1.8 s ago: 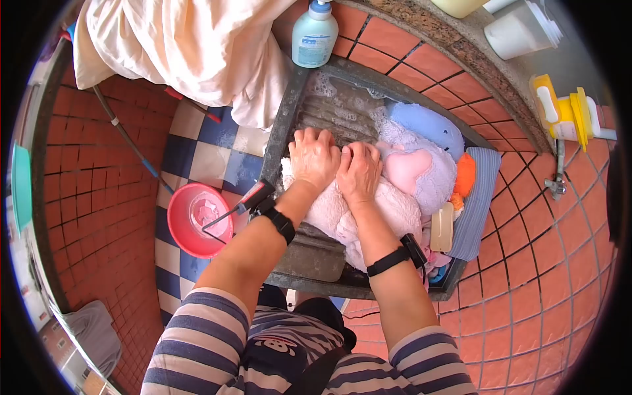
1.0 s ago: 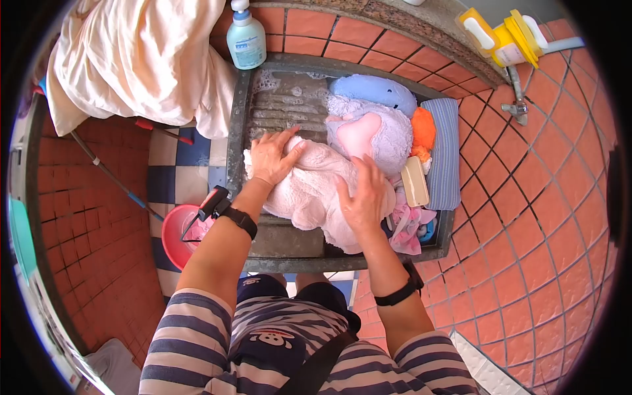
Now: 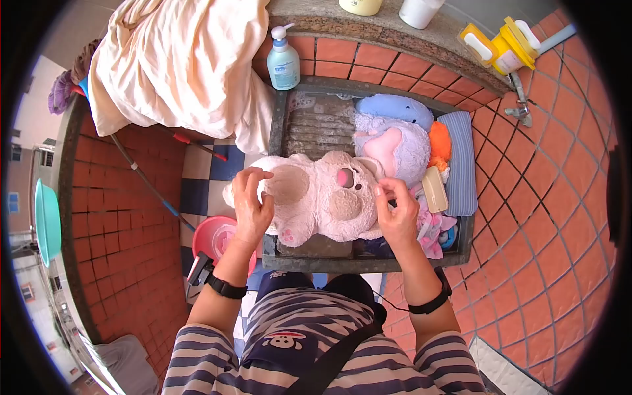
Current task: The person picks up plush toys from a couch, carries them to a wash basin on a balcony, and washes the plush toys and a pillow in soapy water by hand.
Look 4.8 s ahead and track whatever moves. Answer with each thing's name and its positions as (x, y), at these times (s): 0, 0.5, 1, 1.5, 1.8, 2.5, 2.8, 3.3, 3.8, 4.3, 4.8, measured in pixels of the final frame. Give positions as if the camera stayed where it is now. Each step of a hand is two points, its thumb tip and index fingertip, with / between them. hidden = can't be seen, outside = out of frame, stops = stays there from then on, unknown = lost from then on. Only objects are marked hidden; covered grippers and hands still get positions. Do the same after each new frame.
pink plush bear: (314, 197) (309, 208) (309, 195) (310, 188) (320, 155) (314, 177) (312, 168) (316, 185) (296, 198) (303, 180) (296, 199)
left hand: (261, 194)/(269, 173) (322, 211)/(323, 192) (320, 214)/(315, 196) (328, 216)/(316, 190) (325, 117)/(317, 118) (325, 180)/(324, 175) (318, 123)/(313, 132) (320, 185)/(311, 171) (293, 184)/(288, 178) (336, 156)/(331, 157) (246, 178)/(221, 172)
right hand: (375, 188)/(383, 179) (328, 204)/(340, 191) (328, 205)/(342, 189) (330, 205)/(345, 195) (338, 110)/(350, 109) (333, 172)/(344, 161) (331, 124)/(333, 130) (354, 152)/(357, 157) (319, 171)/(325, 180) (354, 146)/(355, 147) (301, 181)/(319, 161)

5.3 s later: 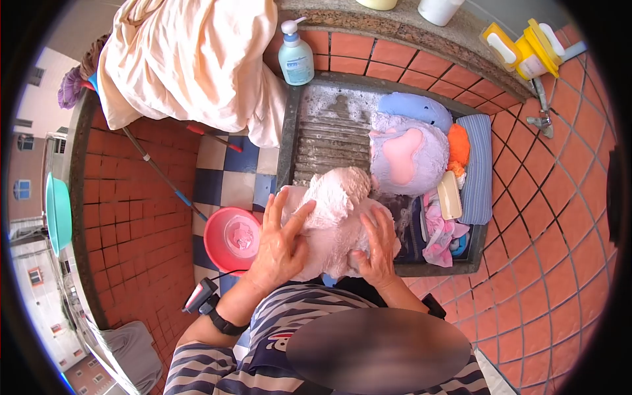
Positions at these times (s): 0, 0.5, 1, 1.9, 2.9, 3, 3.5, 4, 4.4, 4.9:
pink plush bear: (334, 227) (337, 180) (339, 184) (412, 237) (415, 220) (414, 218) (408, 215) (419, 218) (419, 230) (426, 225)
left hand: (301, 237)/(307, 201) (326, 135)/(315, 138) (325, 131)/(313, 131) (373, 204)/(352, 195) (405, 213)/(405, 192) (402, 208)/(400, 189) (393, 191)/(383, 186) (404, 202)/(394, 184) (414, 236)/(403, 236) (376, 216)/(389, 197)
right hand: (350, 249)/(365, 215) (347, 140)/(355, 139) (350, 136)/(355, 136) (451, 254)/(461, 233) (415, 217)/(420, 208) (416, 209)/(421, 201) (421, 182)/(422, 191) (438, 221)/(450, 203) (443, 235)/(443, 229) (486, 256)/(466, 229)

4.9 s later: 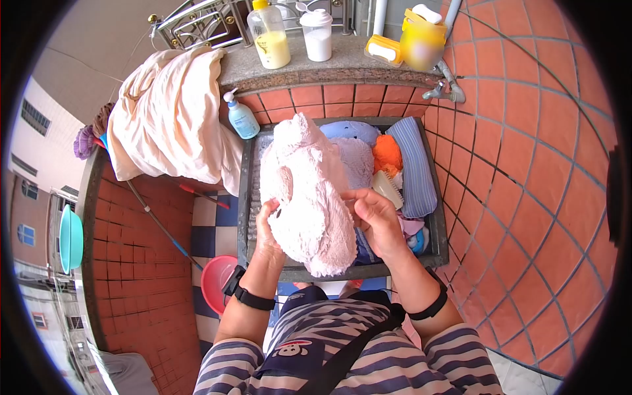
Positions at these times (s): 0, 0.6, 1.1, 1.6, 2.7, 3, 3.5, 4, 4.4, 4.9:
pink plush bear: (308, 196) (270, 210) (263, 211) (267, 196) (279, 178) (276, 184) (261, 231) (276, 234) (287, 221) (284, 211)
left hand: (273, 198)/(292, 190) (267, 225)/(247, 193) (231, 233)/(255, 252) (253, 214)/(233, 199) (284, 185)/(282, 168) (271, 182)/(268, 168) (270, 277)/(276, 264) (311, 284)/(318, 272) (325, 274)/(329, 261) (318, 240)/(319, 225)
right hand: (358, 200)/(344, 190) (288, 182)/(311, 174) (239, 184)/(252, 153) (263, 176)/(276, 155) (266, 169)/(272, 162) (262, 160)/(272, 156) (264, 205)/(278, 185) (266, 242)/(266, 215) (268, 213)/(274, 206) (272, 196)/(280, 197)

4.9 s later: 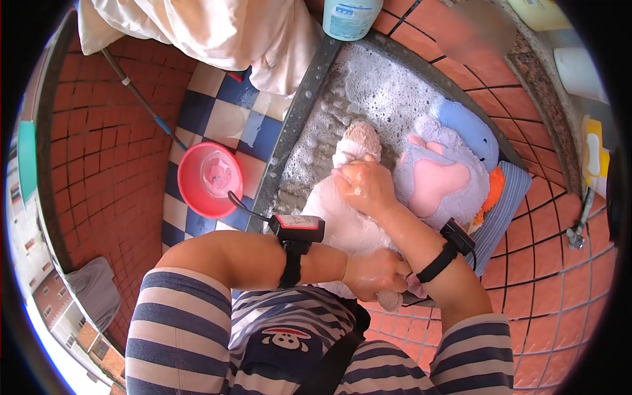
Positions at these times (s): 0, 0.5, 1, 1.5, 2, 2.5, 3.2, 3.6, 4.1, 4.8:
pink plush bear: (348, 212) (337, 240) (313, 260) (316, 234) hidden hidden hidden hidden hidden hidden
blue striped pillow: (504, 212) (504, 212) (504, 212) (504, 212) (504, 212) (504, 212) (504, 212) (504, 212) (491, 226) (445, 264)
dark navy garment: (386, 256) (386, 256) (386, 256) (386, 256) (386, 256) (386, 256) (386, 256) (386, 245) (402, 255) (388, 262)
left hand: (377, 293)/(391, 285) (349, 310)/(375, 301) (294, 282)/(275, 274) (268, 233)/(248, 216) unknown
right hand: (337, 175)/(347, 179) (330, 175)/(346, 142) (334, 219)/(348, 222) (352, 185)/(363, 192) unknown

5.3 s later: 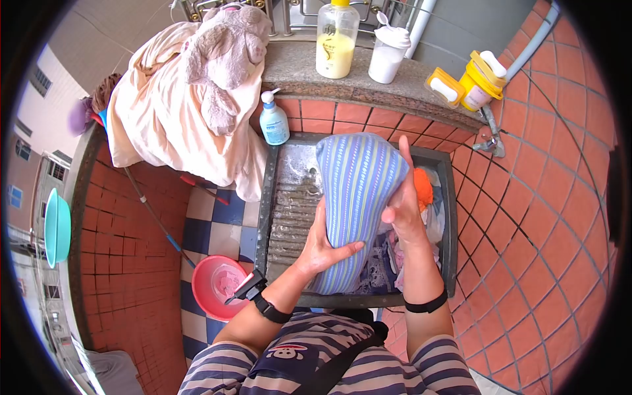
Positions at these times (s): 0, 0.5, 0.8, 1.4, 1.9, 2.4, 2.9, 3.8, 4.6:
blue striped pillow: (354, 207) (387, 221) (406, 219) (354, 249) (384, 256) (392, 254) (389, 252) (390, 266) (389, 254)
left hand: (362, 244)/(333, 188) (386, 265)/(351, 184) (406, 263)/(377, 188) (338, 220)/(333, 199) (368, 255)/(355, 231) (387, 255)/(377, 236) (385, 217)/(378, 208) (381, 272)/(380, 259) (385, 226)/(377, 222)
right hand: (393, 213)/(400, 140) (407, 253)/(415, 191) (437, 236)/(424, 189) (374, 287)/(389, 255) (408, 280)/(418, 258) (399, 263)/(410, 250) (409, 232)/(415, 240) (390, 268)/(398, 259) (393, 234)/(397, 235)

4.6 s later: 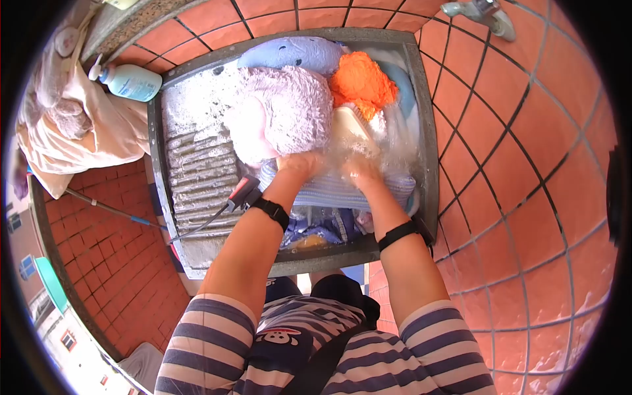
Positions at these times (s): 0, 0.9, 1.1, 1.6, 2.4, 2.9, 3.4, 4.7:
blue striped pillow: (338, 188) (332, 224) (337, 214) (332, 197) (326, 237) hidden (88, 29) (68, 48)
purple and pink plush toy: (280, 115) (280, 115) (280, 115) (280, 115) (280, 115) (280, 115) (280, 115) (270, 157)
left hand: (320, 152)/(313, 145) (318, 219)/(308, 208) (314, 194)/(308, 192) (326, 166)/(306, 154) (307, 250)/(302, 229) unknown
right hand: (336, 161)/(347, 158) (357, 207)/(368, 195) (367, 187)/(374, 179) (364, 146)/(377, 142) (358, 241)/(382, 249) (152, 323)/(123, 328) (313, 303)/(320, 301) (278, 232)/(275, 212)

